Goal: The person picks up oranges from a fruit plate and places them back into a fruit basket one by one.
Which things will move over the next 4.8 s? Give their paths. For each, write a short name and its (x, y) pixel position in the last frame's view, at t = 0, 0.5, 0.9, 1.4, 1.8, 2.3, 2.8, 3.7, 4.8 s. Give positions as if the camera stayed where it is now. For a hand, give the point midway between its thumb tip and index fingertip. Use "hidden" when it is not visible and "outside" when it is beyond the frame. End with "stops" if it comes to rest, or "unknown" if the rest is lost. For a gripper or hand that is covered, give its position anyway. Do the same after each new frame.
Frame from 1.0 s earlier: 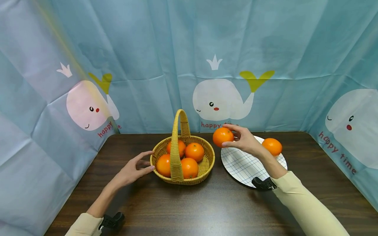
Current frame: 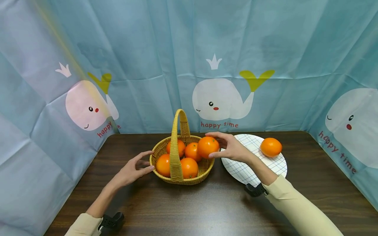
orange: (208, 147) (206, 152) (204, 155) stops
orange: (271, 147) (271, 147) (271, 147) (271, 147) (271, 147) (271, 147) (271, 147) (271, 147) (254, 140)
right hand: (204, 146) (202, 151) (206, 150) (221, 149) (236, 148) (262, 134) (276, 137) (267, 145) (252, 138)

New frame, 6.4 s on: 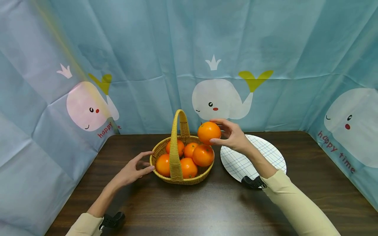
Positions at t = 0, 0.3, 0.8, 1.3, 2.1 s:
orange: (209, 133) (202, 134) (196, 137) (192, 138) (181, 148)
right hand: (208, 131) (200, 132) (194, 135) (189, 136) (210, 134)

